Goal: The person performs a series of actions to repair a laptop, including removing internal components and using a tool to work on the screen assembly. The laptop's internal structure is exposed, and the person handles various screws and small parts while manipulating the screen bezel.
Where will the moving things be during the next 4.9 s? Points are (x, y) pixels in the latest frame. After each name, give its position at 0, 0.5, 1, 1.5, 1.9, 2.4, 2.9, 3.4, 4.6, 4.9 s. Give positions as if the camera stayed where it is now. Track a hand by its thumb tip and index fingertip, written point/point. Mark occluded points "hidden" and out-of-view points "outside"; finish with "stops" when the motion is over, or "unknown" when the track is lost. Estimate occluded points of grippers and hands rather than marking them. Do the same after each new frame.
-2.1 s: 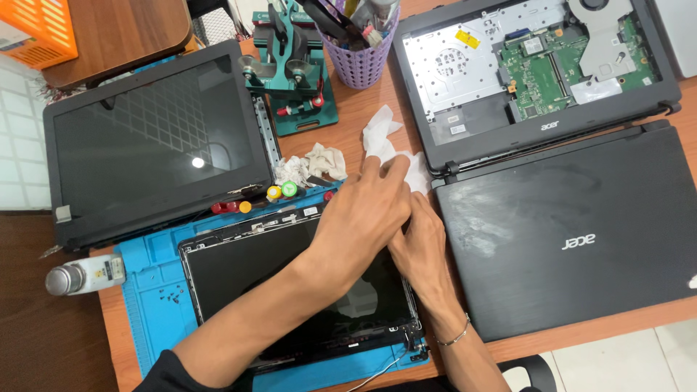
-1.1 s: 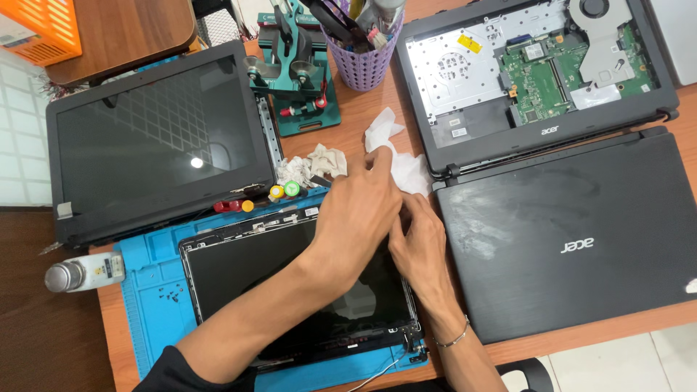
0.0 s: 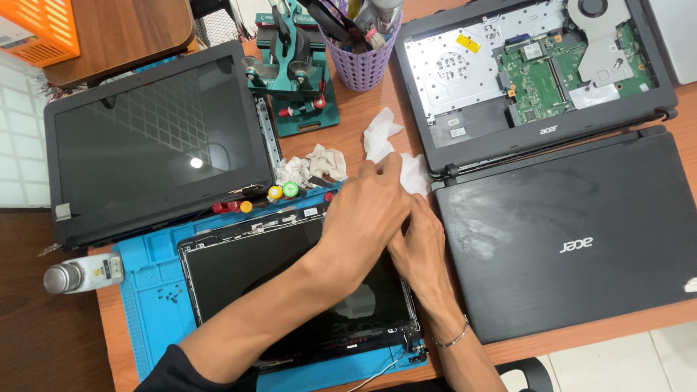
lime-green precision screwdriver: hidden hidden hidden hidden hidden (348, 240) (216, 349) (152, 383) (135, 349) (144, 366)
left hand: (373, 205)/(375, 197) (366, 203)/(366, 191) (374, 210)/(376, 202) (380, 210)/(378, 201) (377, 207)/(377, 197) (323, 252)/(326, 241) (206, 364)/(206, 355) outside/(149, 386) (134, 353)/(134, 346) (138, 376)/(136, 367)
right hand: (384, 216)/(393, 198) (390, 211)/(393, 197) (383, 216)/(392, 201) (380, 218)/(390, 199) (391, 212)/(394, 207) (379, 234)/(383, 208) (297, 291)/(300, 281) (213, 326)/(227, 318) (193, 316)/(195, 307) (195, 328)/(183, 305)

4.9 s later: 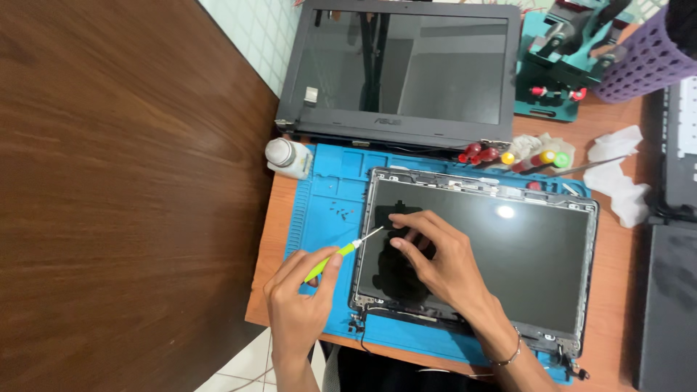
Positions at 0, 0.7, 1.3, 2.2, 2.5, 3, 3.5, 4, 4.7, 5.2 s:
lime-green precision screwdriver: (343, 252) (389, 281) (465, 293) (590, 301) (596, 358) (591, 381) hidden hidden hidden hidden
left hand: (337, 257)/(333, 248) (381, 287)/(377, 274) (458, 303)/(457, 289) (582, 306)/(569, 299) (591, 363)/(573, 353) (588, 385)/(564, 379) (583, 391)/(589, 387) (562, 380)/(542, 376) outside (563, 391)/(584, 384)
right hand: (395, 244)/(393, 219) (431, 267)/(430, 257) (491, 286)/(487, 273) (594, 310)/(611, 276) (583, 352)/(592, 311) (576, 372)/(595, 331) (576, 376)/(595, 333) stops

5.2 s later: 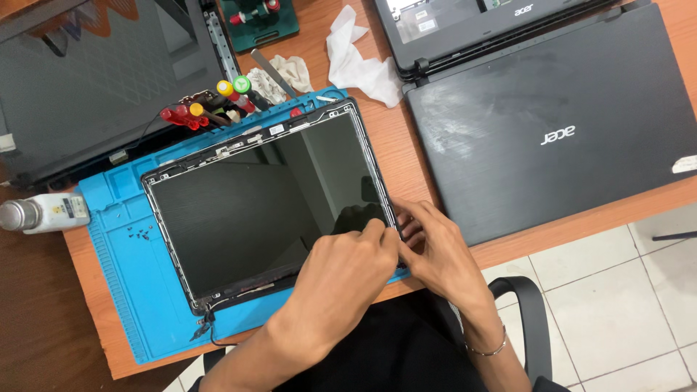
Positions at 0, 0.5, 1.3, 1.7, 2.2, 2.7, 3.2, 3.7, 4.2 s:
left hand: (364, 265)/(372, 249) (364, 266)/(369, 255) (376, 256)/(356, 261) (382, 260)/(359, 257) (366, 264)/(361, 256) (380, 266)/(383, 249) (375, 264)/(375, 252) (366, 264)/(368, 254) (359, 256)/(356, 251)

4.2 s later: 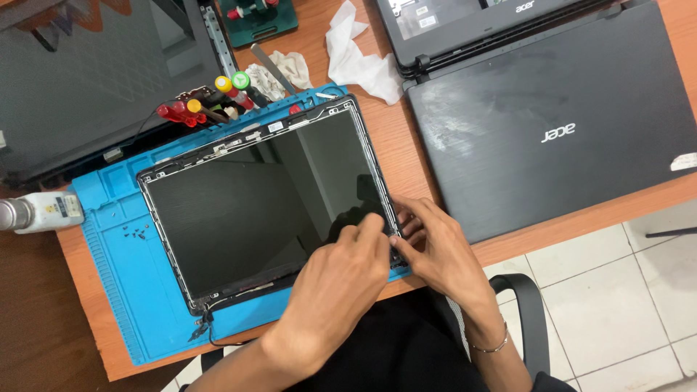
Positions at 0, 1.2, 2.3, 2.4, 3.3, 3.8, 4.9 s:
lime-green precision screwdriver: hidden (153, 278) (91, 321) (92, 318) (89, 310) (119, 302) (188, 283)
left hand: (361, 257)/(359, 252) (142, 296)/(173, 292) (79, 334)/(86, 325) (84, 328)/(89, 320) (76, 318)/(83, 314) (100, 310)/(108, 306) (187, 289)/(177, 286)
right hand: (391, 243)/(388, 196) (388, 219)/(392, 190) (193, 274)/(175, 242) (165, 278)/(146, 251) (136, 274)/(128, 249) (166, 261)/(164, 252) (260, 260)/(240, 218)

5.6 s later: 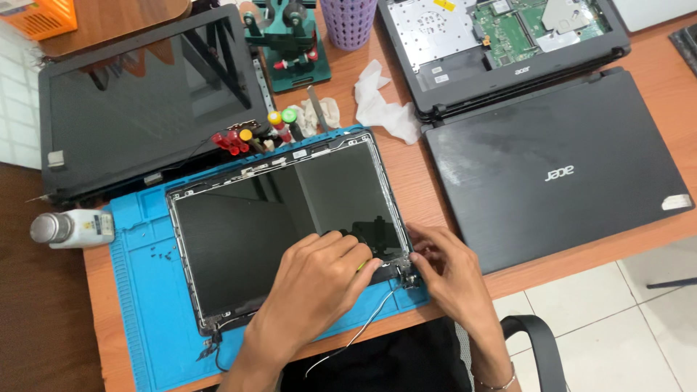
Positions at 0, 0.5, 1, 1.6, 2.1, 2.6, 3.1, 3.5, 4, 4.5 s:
lime-green precision screwdriver: (363, 265) hidden hidden (406, 261) (398, 256) (395, 260) (393, 262) stops
left hand: (376, 264)/(360, 265) (393, 259)/(380, 256) (401, 258)/(391, 258) (397, 277)/(407, 260) (382, 276)/(399, 258) (384, 280)/(399, 262) (382, 282)/(397, 263) stops
right hand: (412, 256)/(407, 225) (412, 260)/(409, 224) (412, 256)/(411, 224) (414, 256)/(410, 223) (412, 254)/(411, 222) (413, 254)/(411, 223) (413, 252)/(412, 221) (413, 252)/(412, 221) (416, 253)/(408, 238) (416, 253)/(409, 239)

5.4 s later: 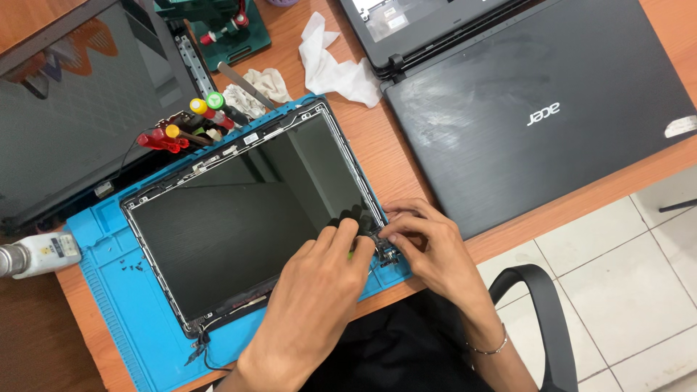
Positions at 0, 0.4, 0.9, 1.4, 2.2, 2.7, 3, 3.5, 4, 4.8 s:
lime-green precision screwdriver: (351, 255) (350, 256) (346, 255) hidden hidden hidden hidden (357, 251) (347, 254) (298, 265)
left hand: (346, 272)/(354, 259) (346, 271)/(356, 258) (342, 273)/(352, 256) (344, 274)/(356, 256) (357, 266)/(359, 250) (369, 265)/(370, 248) (373, 265)/(374, 249) (347, 274)/(358, 255) (353, 261)/(338, 263) (297, 274)/(287, 265)
right hand: (390, 236)/(383, 233) (390, 236)/(383, 233) (391, 236)/(382, 232) (389, 237)/(382, 233) (389, 236)/(383, 230) (389, 235)/(383, 229) (389, 236)/(383, 229) (389, 236)/(381, 225) (403, 222)/(391, 207) (363, 240)/(354, 219)

